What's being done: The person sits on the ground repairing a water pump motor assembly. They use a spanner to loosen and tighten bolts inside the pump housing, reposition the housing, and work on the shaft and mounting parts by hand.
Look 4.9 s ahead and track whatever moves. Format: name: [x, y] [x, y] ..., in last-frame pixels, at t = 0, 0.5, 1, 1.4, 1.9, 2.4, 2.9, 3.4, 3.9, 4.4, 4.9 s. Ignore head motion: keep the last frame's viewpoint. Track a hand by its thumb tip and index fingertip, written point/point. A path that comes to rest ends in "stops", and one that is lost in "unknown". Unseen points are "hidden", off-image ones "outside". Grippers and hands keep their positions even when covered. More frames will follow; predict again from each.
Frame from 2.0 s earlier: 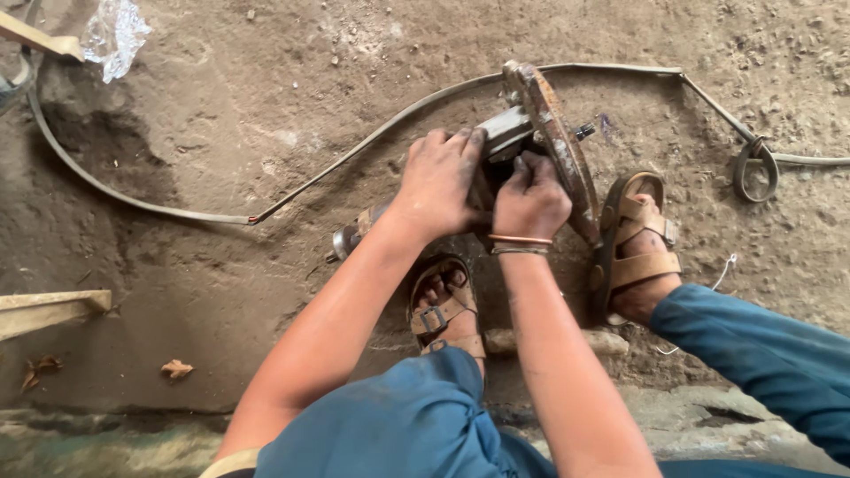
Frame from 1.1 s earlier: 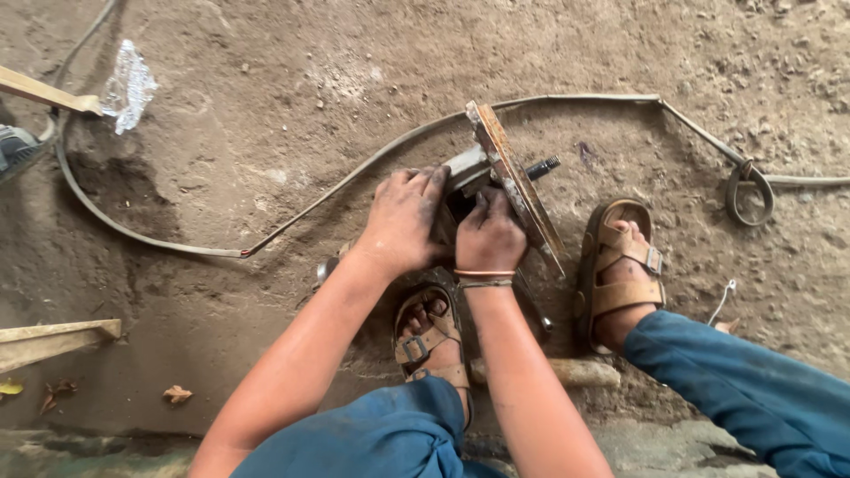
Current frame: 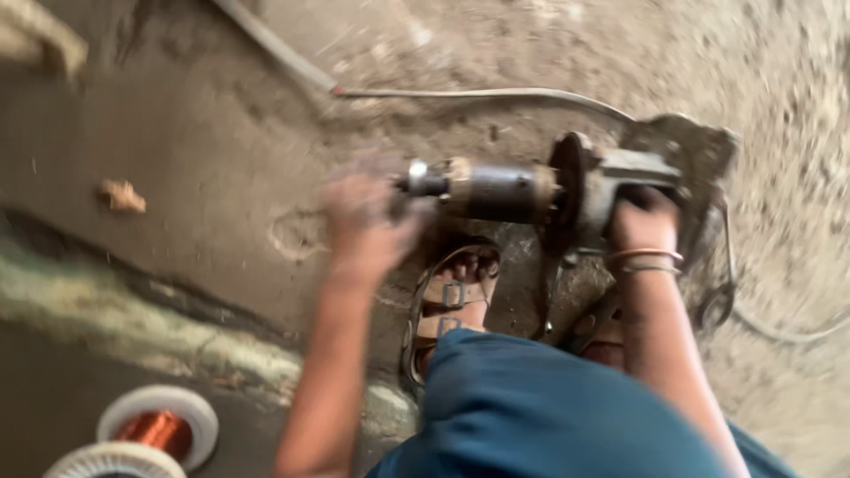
metal water pump assembly with rotor shaft: [578, 194] [615, 195] [610, 198] [599, 199] [589, 199] [592, 200] [571, 201] [571, 201] [571, 204] [546, 205] [546, 206]
silver ring spanner: [547, 292] [547, 292] [547, 292] [547, 292] [547, 292] [547, 292] [547, 292] [545, 288] [644, 356] [623, 276] [609, 273]
left hand: [425, 212]/[386, 156] [186, 246]/[130, 244] [189, 269]/[136, 259] [191, 269]/[142, 257] [186, 259]/[141, 248] [194, 254]/[152, 243] [183, 255]/[150, 241] [330, 187]/[309, 157] [582, 208]/[583, 164] [590, 159]/[587, 145] [594, 158]/[585, 153]
right hand: [626, 203]/[620, 190] [664, 195]/[658, 193] [658, 200]/[650, 197] [646, 200]/[634, 195] [635, 203]/[641, 191] [639, 202]/[644, 190] [645, 250]/[637, 232] [542, 276]/[547, 278] [612, 336]/[610, 329] [611, 255]/[626, 234] [603, 266]/[612, 251]

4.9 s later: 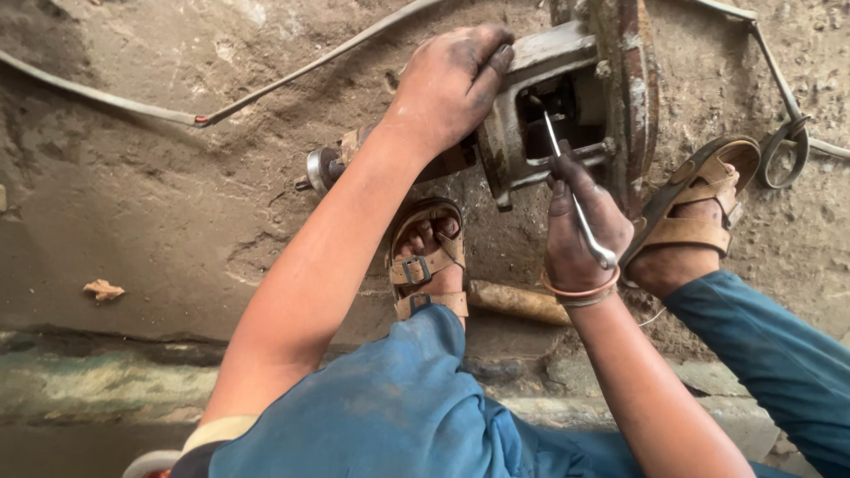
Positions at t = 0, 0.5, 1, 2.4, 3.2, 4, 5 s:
metal water pump assembly with rotor shaft: [494, 125] [493, 127] [502, 125] [505, 119] [507, 117] [473, 129] [460, 124]
silver ring spanner: [568, 186] [565, 189] [564, 188] [589, 181] [564, 17] [552, 191] [507, 135]
left hand: [507, 49]/[505, 44] [507, 44]/[503, 42] [516, 44]/[503, 59] [517, 41]/[504, 54] [512, 42]/[504, 50] [483, 77]/[489, 64] [444, 61]/[459, 62]
right hand: [563, 178]/[564, 158] [559, 186]/[557, 164] [554, 191]/[558, 166] [585, 181]/[586, 154] [531, 24]/[534, 16] [531, 190]/[531, 172] [512, 119]/[520, 74]

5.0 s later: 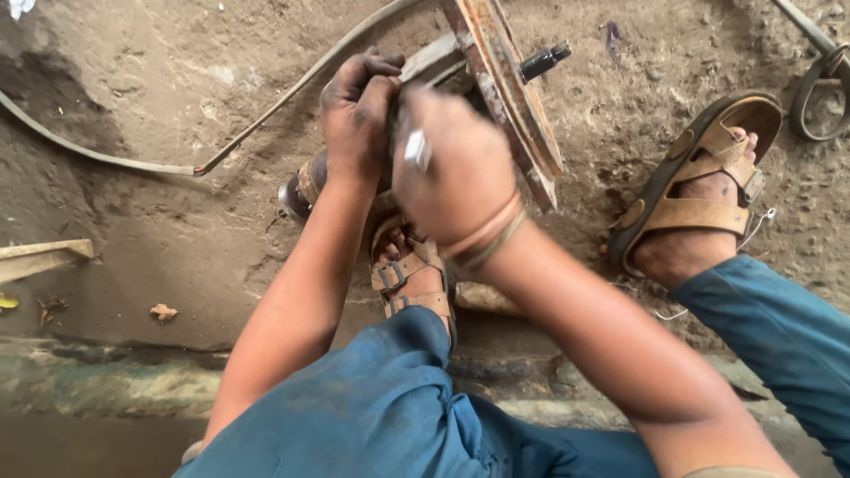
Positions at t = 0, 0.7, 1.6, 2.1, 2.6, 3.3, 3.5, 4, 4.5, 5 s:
metal water pump assembly with rotor shaft: [422, 133] [416, 135] [411, 137] [416, 141] [419, 139] [415, 136] [419, 135] [419, 132] [426, 134] [401, 135]
silver ring spanner: [420, 143] [485, 200] [493, 170] [506, 169] [507, 131] [516, 159] [518, 151] [521, 159] [540, 157] [546, 92]
left hand: [384, 80]/[395, 77] [395, 79]/[404, 75] [406, 77]/[407, 73] [413, 74]/[417, 72] [423, 66]/[421, 61] [428, 68]/[428, 69] [424, 51]/[432, 50] [420, 47]/[434, 25] [423, 46]/[447, 20] [381, 29]/[447, 14]
right hand: [416, 128]/[413, 85] [464, 230]/[460, 187] [504, 216]/[517, 205] [513, 201]/[520, 205] [522, 161]/[542, 165] [530, 203]/[536, 196] [534, 191]/[538, 187] [529, 185]/[541, 187] [550, 184]/[550, 165] [578, 95]/[587, 95]

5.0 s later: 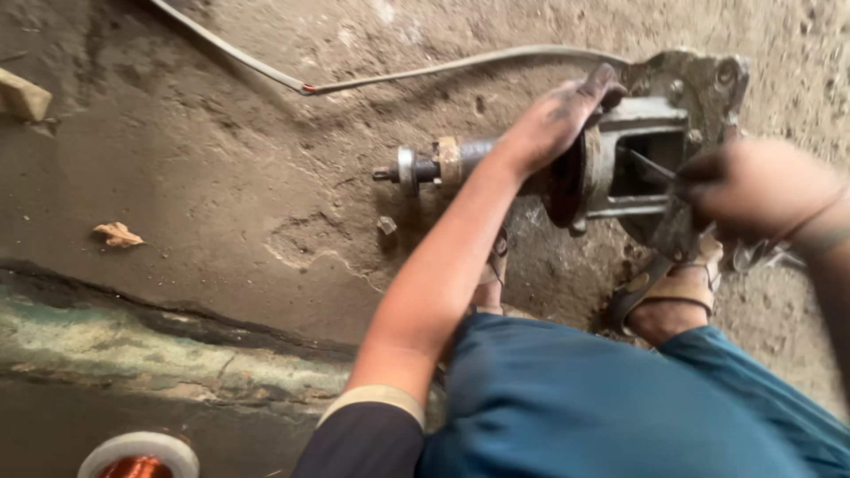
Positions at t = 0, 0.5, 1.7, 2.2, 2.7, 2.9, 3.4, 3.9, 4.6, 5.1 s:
metal water pump assembly with rotor shaft: [582, 162] [586, 162] [585, 158] [585, 158] [585, 158] [585, 158] [585, 158] [551, 172] stops
silver ring spanner: [677, 179] [681, 206] [550, 278] [550, 278] [550, 278] [550, 278] [550, 278] [531, 278] [603, 235] [595, 209]
left hand: [600, 73]/[590, 83] [603, 86]/[598, 82] [369, 122]/[427, 99] [321, 170]/[369, 133] [342, 162]/[386, 132] [387, 143]/[429, 121] [511, 114]/[534, 92] [600, 120]/[577, 117] [598, 114]/[570, 127] [607, 114]/[585, 122]
right hand: [691, 191]/[680, 192] [688, 220]/[690, 209] [626, 150]/[618, 148] [634, 154]/[631, 154] [641, 149]/[635, 149] [640, 151]/[636, 150] [638, 187]/[636, 190] [532, 286]/[536, 275] [601, 258]/[611, 230] [595, 215]/[591, 213]

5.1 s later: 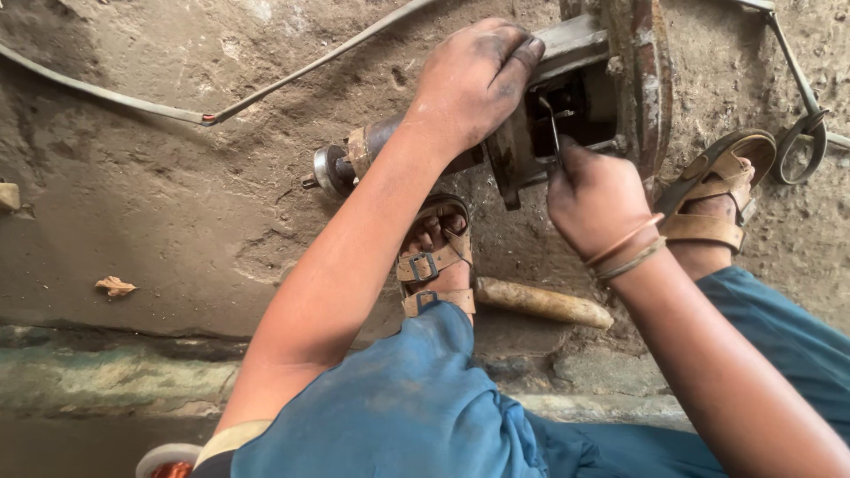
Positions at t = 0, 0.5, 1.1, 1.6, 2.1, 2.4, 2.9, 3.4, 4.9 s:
silver ring spanner: [559, 157] [572, 148] [615, 123] [589, 136] [573, 146] [622, 128] [607, 138] [658, 40] [602, 185]
right hand: [559, 165]/[559, 162] [580, 169]/[575, 144] [589, 113]/[607, 122] [587, 152]/[600, 155] [579, 165]/[569, 137] [582, 104]/[579, 108] [565, 123]/[567, 107] [585, 75]/[585, 82] [592, 154]/[598, 152]

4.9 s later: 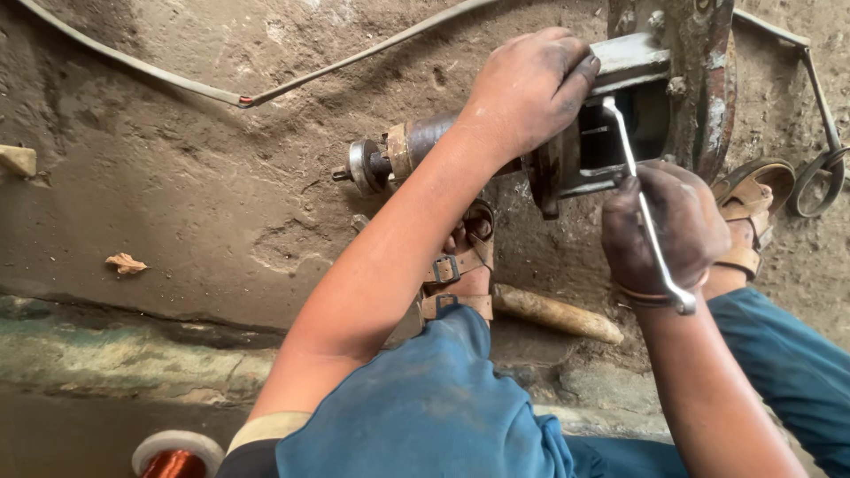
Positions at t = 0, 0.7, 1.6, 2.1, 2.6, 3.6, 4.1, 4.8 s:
silver ring spanner: [641, 204] [618, 205] [634, 206] [635, 203] [634, 204] [687, 145] [661, 185] [658, 188]
left hand: [591, 60]/[576, 67] [590, 61]/[576, 63] [595, 57]/[583, 60] [596, 54]/[582, 63] [600, 55]/[587, 60] [604, 59]/[590, 61] [595, 56]/[577, 64] [586, 33]/[609, 54]
right hand: [633, 172]/[640, 171] [597, 186]/[612, 163] [613, 178]/[623, 165] [618, 175]/[620, 160] [615, 176]/[621, 163] [651, 108]/[642, 120] [640, 180]/[632, 166] [623, 165]/[623, 155]

